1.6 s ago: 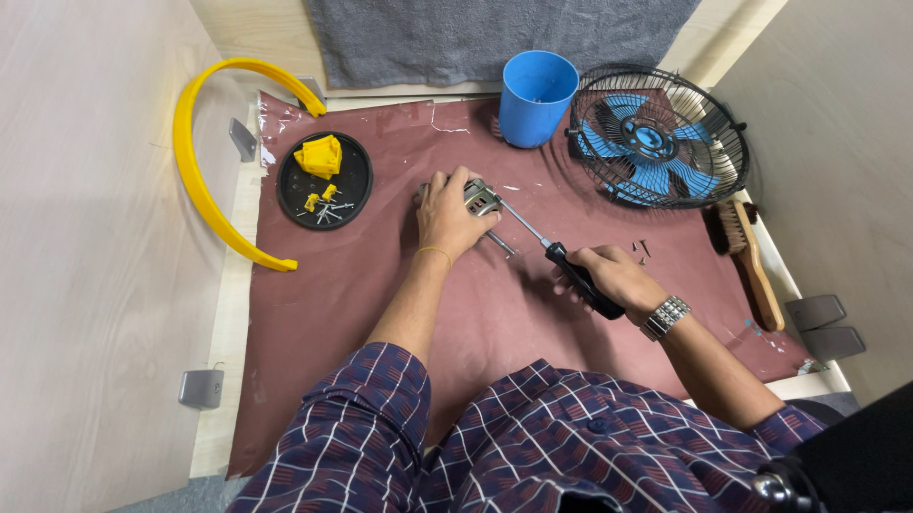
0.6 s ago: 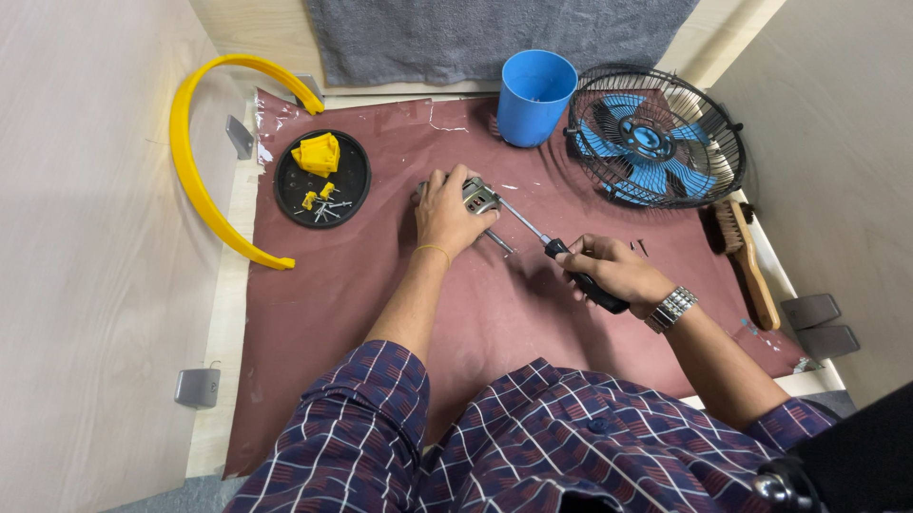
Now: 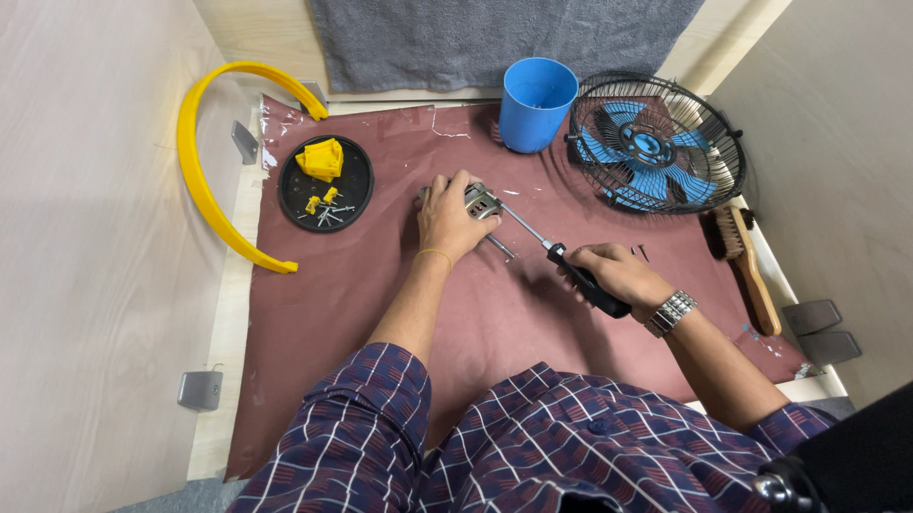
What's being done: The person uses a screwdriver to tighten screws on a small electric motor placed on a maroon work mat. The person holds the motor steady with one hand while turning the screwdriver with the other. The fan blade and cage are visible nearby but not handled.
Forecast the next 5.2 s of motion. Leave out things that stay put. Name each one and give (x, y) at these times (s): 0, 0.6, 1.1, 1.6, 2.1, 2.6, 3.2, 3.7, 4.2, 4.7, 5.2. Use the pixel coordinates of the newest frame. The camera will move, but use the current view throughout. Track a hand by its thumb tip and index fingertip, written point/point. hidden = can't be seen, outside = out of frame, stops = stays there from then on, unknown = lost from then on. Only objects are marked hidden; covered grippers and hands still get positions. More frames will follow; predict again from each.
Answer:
left hand: (496, 221)/(477, 186) (496, 221)/(476, 186) (495, 221)/(477, 185) (495, 220)/(478, 186) (495, 221)/(478, 186) (496, 221)/(477, 186) (497, 223)/(476, 186) (495, 226)/(476, 185) (494, 225)/(477, 187) (488, 211)/(470, 187) (463, 190)/(462, 185)
right hand: (568, 254)/(562, 274) (566, 264)/(568, 270) (571, 263)/(570, 274) (568, 263)/(569, 271) (564, 270)/(573, 269) (562, 274)/(574, 269) (570, 272)/(586, 272) (545, 253)/(567, 240) (499, 214)/(497, 196) (494, 202)/(498, 209) (514, 219)/(519, 221)

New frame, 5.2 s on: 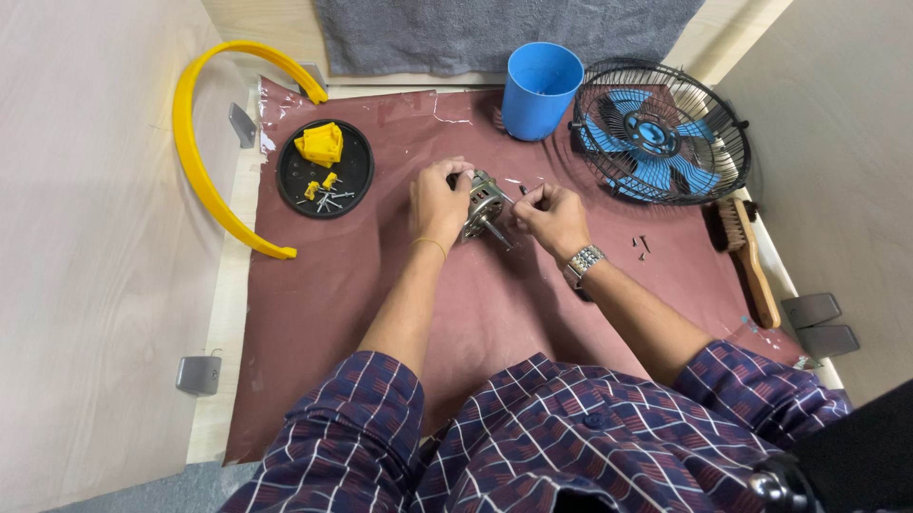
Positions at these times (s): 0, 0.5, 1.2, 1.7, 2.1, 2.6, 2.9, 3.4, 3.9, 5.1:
long silver screw: (508, 200) (534, 228) (539, 222) (544, 224) (547, 226) (547, 226) (543, 230) (547, 234) (546, 238) (549, 246)
left hand: (468, 174)/(467, 169) (518, 222)/(516, 211) (524, 225)/(525, 218) (532, 228)/(533, 220) (531, 229)/(533, 222) (534, 230)/(533, 224) (532, 230)/(532, 223) (536, 233)/(534, 229) (536, 238)/(536, 233) (545, 247)/(547, 237)
right hand: (518, 206)/(523, 208) (548, 233)/(544, 232) (551, 224)/(544, 227) (557, 214)/(554, 246) (568, 208)/(550, 243) (560, 214)/(552, 249) (550, 226)/(549, 248) (557, 222)/(554, 256) (557, 226)/(553, 259) (558, 232)/(562, 263)

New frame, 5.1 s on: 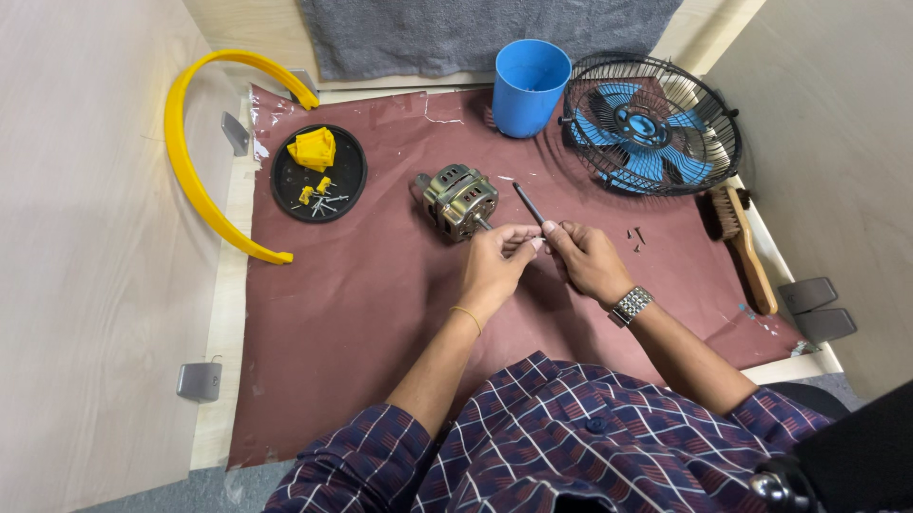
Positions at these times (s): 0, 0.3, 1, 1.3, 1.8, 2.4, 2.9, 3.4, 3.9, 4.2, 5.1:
long silver screw: (542, 239) (537, 238) (540, 247) (537, 243) (537, 235) (540, 226) (540, 221) stops
right hand: (550, 226)/(555, 256) (546, 234)/(547, 245) (552, 229)/(551, 263) (552, 233)/(552, 261) (551, 230)/(552, 252) (553, 214)/(556, 237) (553, 216)/(554, 239) (550, 219)/(551, 231) stops

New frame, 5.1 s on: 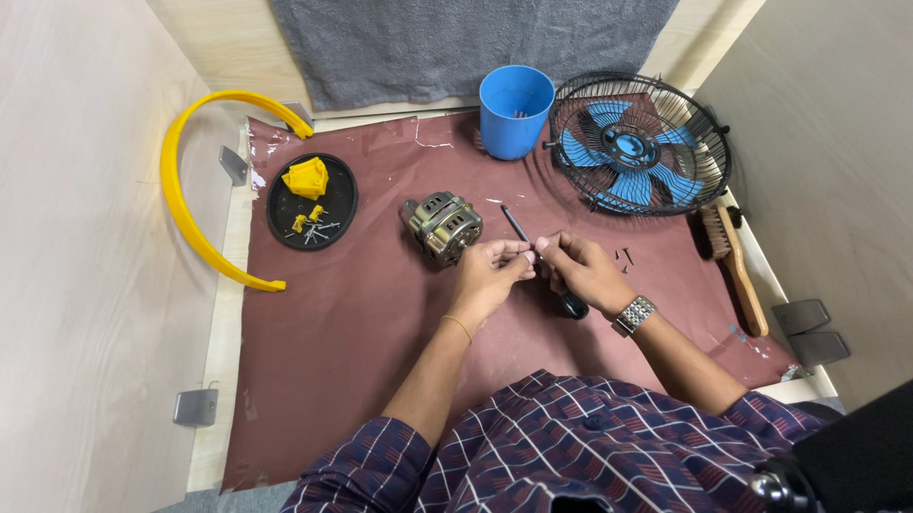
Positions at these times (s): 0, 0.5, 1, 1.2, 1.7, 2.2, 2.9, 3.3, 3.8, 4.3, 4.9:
long silver screw: (528, 251) (531, 251) (531, 253) (532, 253) (537, 256) (537, 258) (543, 260) (582, 236) (594, 250) stops
left hand: (530, 256)/(532, 248) (531, 257)/(534, 249) (531, 259)/(534, 250) (533, 259)/(536, 251) (536, 261)/(539, 253) (536, 264)/(540, 253) (539, 269)/(542, 256) (513, 239)/(517, 232) (449, 246)/(403, 197) (466, 253)/(419, 209) (466, 233)/(440, 191)
right hand: (543, 246)/(544, 261) (548, 239)/(549, 270) (547, 244)/(552, 269) (544, 249)/(547, 271) (547, 245)/(547, 277) (550, 256)/(550, 271) (556, 247)/(562, 277) (591, 240)/(587, 253) (599, 252)/(605, 251) (549, 289)/(567, 267) (545, 266)/(538, 278)

